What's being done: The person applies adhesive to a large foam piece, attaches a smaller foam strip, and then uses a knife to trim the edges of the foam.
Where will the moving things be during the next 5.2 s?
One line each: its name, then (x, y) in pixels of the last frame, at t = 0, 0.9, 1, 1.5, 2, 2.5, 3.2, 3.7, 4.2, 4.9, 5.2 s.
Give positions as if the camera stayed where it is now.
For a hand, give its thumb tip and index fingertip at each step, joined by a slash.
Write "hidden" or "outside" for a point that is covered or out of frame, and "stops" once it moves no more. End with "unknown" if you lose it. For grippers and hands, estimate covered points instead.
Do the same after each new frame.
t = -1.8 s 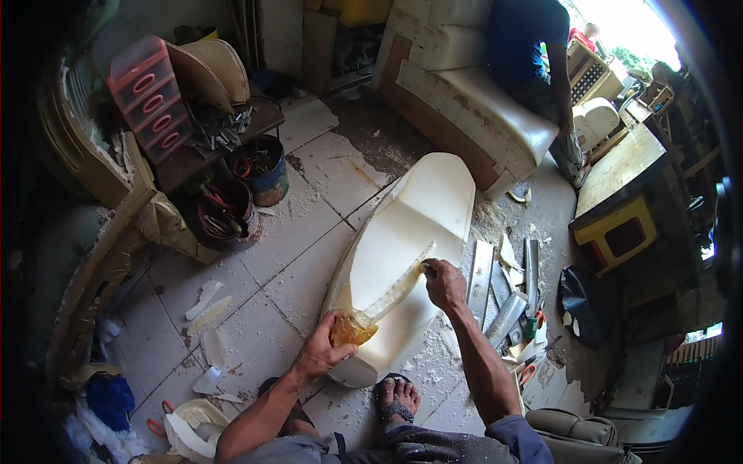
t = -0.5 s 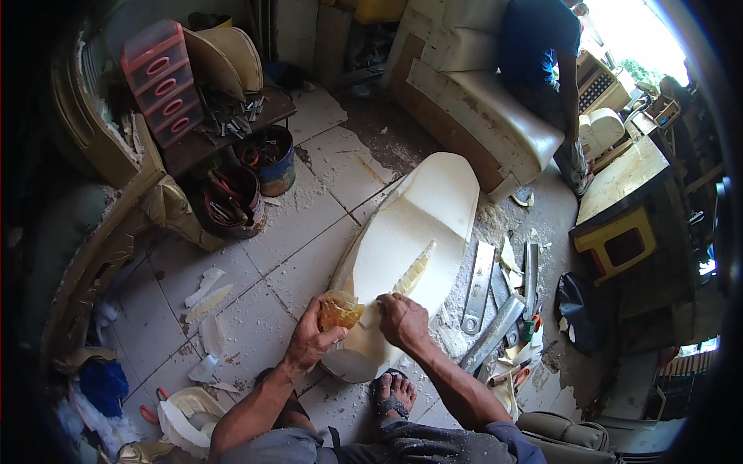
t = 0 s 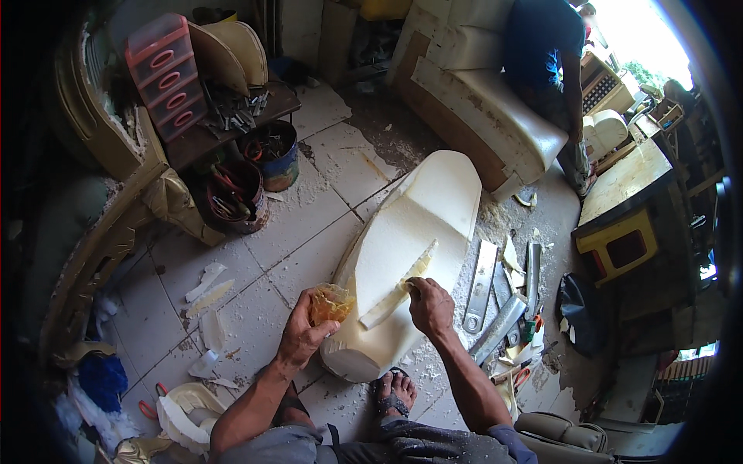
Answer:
plastic cup of amber glue: (330, 305) (334, 317) (338, 321) (326, 306) (317, 304) (315, 304) (322, 307) (318, 307) (327, 309) (321, 308) (328, 310)
long thin foam strip: (402, 288) (402, 288) (402, 288) (402, 288) (402, 288) (402, 288) (402, 288) (402, 288) (402, 288) (398, 289) (384, 281)
small yellowish foam glue applicator: (409, 284) (347, 315) (355, 326) (403, 291) (374, 316) (363, 327) (422, 244) (400, 286) (432, 274) (436, 241) (405, 231)
left hand: (335, 326)/(331, 294) (335, 334)/(336, 291) (338, 338)/(346, 297) (327, 323)/(319, 286) (320, 323)/(310, 285) (316, 324)/(308, 286) (322, 327)/(314, 289) (321, 328)/(312, 290) (327, 331)/(321, 293) stops
right hand: (410, 288)/(407, 285) (372, 326)/(355, 315) (375, 330)/(357, 323) (406, 295)/(402, 291) (386, 314)/(378, 309) (374, 322)/(370, 318) (426, 249)/(422, 246) (404, 289)/(400, 287) (422, 283)/(437, 270) (411, 269)/(444, 241) (389, 254)/(413, 230)

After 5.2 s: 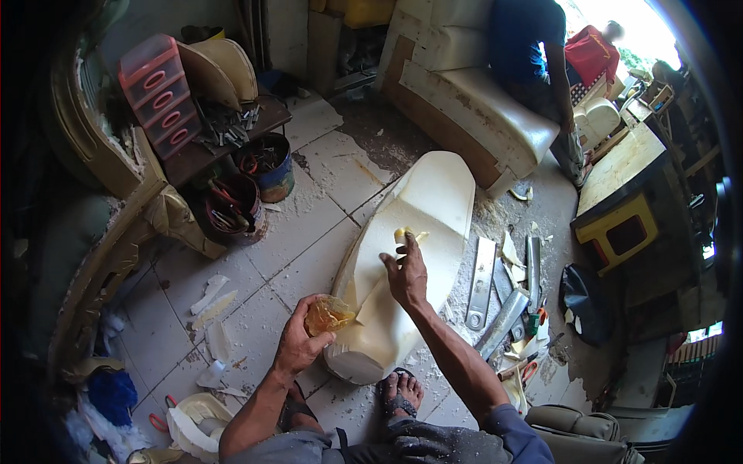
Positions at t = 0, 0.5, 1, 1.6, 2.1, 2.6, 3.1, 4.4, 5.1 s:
plastic cup of amber glue: (330, 316) (332, 315) (337, 329) (345, 324) (349, 323) (345, 319) (329, 314) (319, 316) (313, 315)
small yellowish foam glue applicator: (402, 234) (355, 317) (352, 331) (420, 249) (384, 290) (357, 325) (384, 281) (407, 256) (377, 292)
left hand: (332, 335)/(325, 300) (332, 335)/(327, 294) (336, 347)/(343, 310) (344, 346)/(338, 306) (347, 344)/(344, 308) (342, 342)/(341, 307) (327, 335)/(323, 300) (318, 337)/(315, 303) (316, 335)/(310, 302)
right hand: (388, 258)/(410, 232) (370, 328)/(363, 313) (373, 339)/(358, 333) (423, 253)/(420, 248) (391, 295)/(386, 286) (376, 326)/(363, 318) (387, 294)/(379, 285) (406, 268)/(404, 260) (395, 287)/(388, 282)

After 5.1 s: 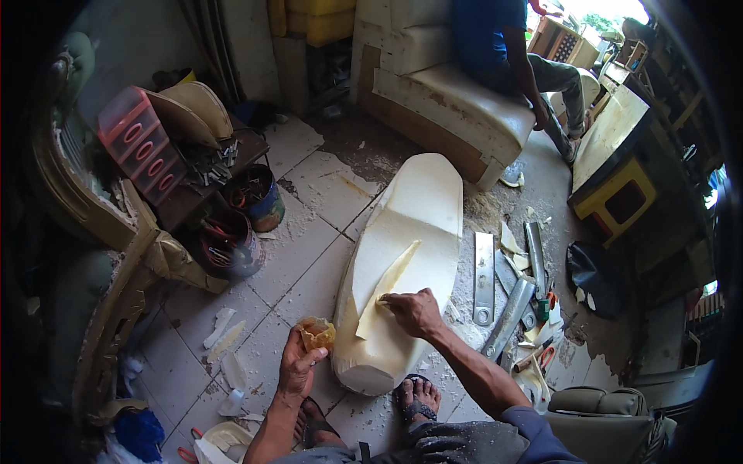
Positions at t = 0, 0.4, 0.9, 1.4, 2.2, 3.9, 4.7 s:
plastic cup of amber glue: (316, 334) (313, 333) (245, 321) (249, 314) stops
large white foam seat: (401, 271) (401, 271) (401, 271) (401, 271) (401, 271) (430, 268) (424, 261)
small yellowish foam glue applicator: (382, 302) (410, 269) (473, 309) (479, 310) (498, 341) (484, 293) (484, 293)
left hand: (323, 352)/(314, 322) (321, 348)/(310, 320) (261, 326)/(236, 315) (260, 323)/(239, 316) (277, 345)/(265, 336) (402, 291)/(410, 268) (359, 388)/(366, 367)
right hand: (397, 295)/(390, 291) (415, 275)/(407, 269) (473, 316)/(469, 309) (481, 307)/(479, 303) (508, 351)/(513, 342) (472, 375)/(471, 369) (413, 385)/(415, 389)

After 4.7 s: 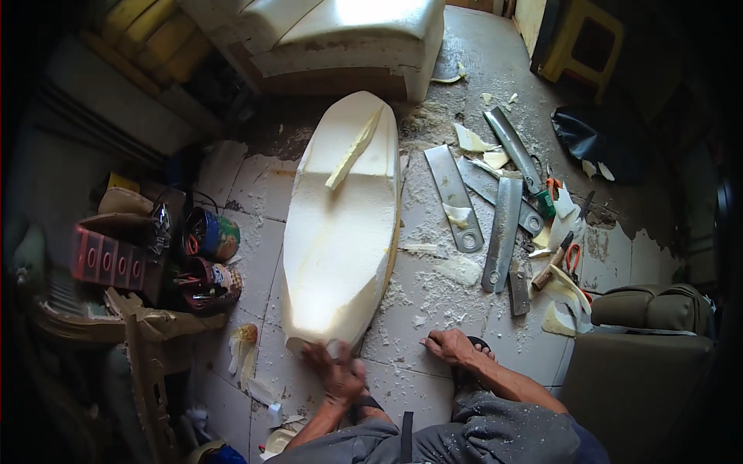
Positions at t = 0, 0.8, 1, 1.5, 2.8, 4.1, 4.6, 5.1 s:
long thin foam strip: (354, 151) (354, 151) (354, 151) (354, 151) (354, 151) (354, 151) (312, 138) (273, 235)
large white foam seat: (342, 220) (342, 220) (342, 220) (342, 220) (342, 220) (363, 204) (345, 201) (329, 254)
left hand: (360, 365)/(351, 346) (397, 354)/(370, 325) (364, 302)/(362, 289) (335, 257)/(344, 259) (343, 324)/(349, 319) (320, 168)/(319, 182) (299, 195)/(298, 198) (311, 312)/(311, 297)
right hand: (423, 341)/(431, 343) (437, 337)/(440, 337) (441, 337)/(435, 329) (442, 337)/(442, 330) (440, 336)/(441, 325) (424, 348)/(424, 335) (464, 319)/(474, 331) (494, 281)/(496, 290)

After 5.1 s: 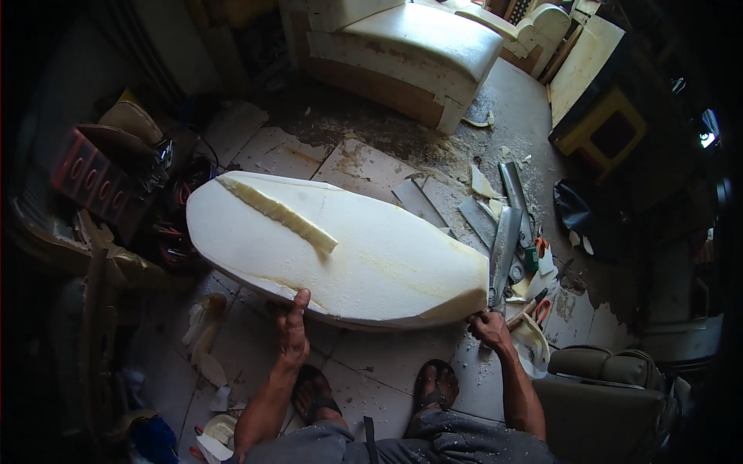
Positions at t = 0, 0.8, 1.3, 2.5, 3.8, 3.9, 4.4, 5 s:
plastic cup of amber glue: (212, 305) (212, 305) (212, 305) (214, 305) (367, 313) (365, 311) (352, 334) (355, 335)
long thin foam strip: (280, 213) (303, 181) (297, 335) (285, 346) stops
large white foam seat: (337, 249) (348, 234) (357, 322) (322, 282) stops
small white foam scrap applicator: hidden hidden hidden (428, 293) (380, 307) (385, 315) (392, 246) (385, 249)
left hand: (303, 302)/(304, 287) (300, 254)/(300, 246) (335, 396)/(339, 378) (228, 308)/(203, 296) (361, 329)/(371, 293) (361, 325)/(363, 289) (359, 348)/(344, 315) (359, 349)/(346, 315)
right hand: (472, 317)/(471, 325) (440, 344)/(442, 339) (482, 310)/(483, 306) (430, 300)/(434, 279) (406, 328)/(389, 315) (408, 333)/(394, 318) (392, 266)/(387, 244) (384, 266)/(381, 246)

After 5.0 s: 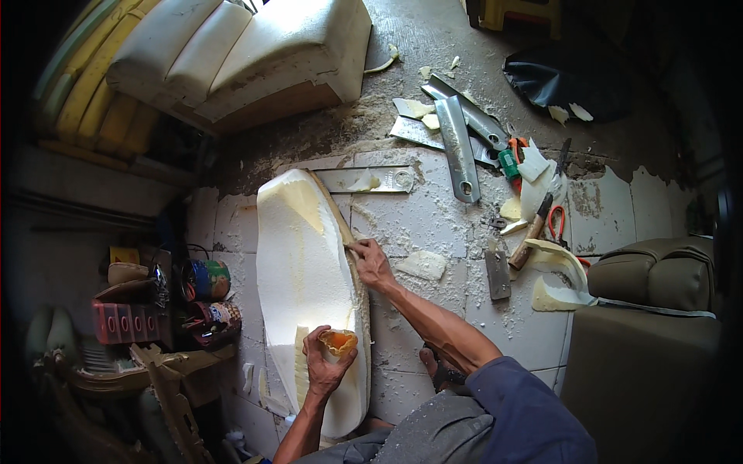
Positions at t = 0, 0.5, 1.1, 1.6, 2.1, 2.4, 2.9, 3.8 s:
plastic cup of amber glue: (338, 345) (339, 343) (346, 331) (343, 342) stops
small white foam scrap applicator: (349, 246) (363, 308) (355, 326) (356, 239) (356, 276) (364, 295) (354, 331) (356, 238)
left hand: (355, 352)/(328, 328) (359, 347)/(329, 325) (356, 336)/(333, 316) (361, 346)/(331, 326) (363, 345)/(335, 325) stops
right hand: (356, 261)/(345, 246) (384, 305)/(365, 298) (375, 329)/(357, 322) (359, 246)/(347, 231) (372, 288)/(354, 277) (384, 308)/(364, 299) (366, 335)/(361, 332) (364, 248)/(351, 236)

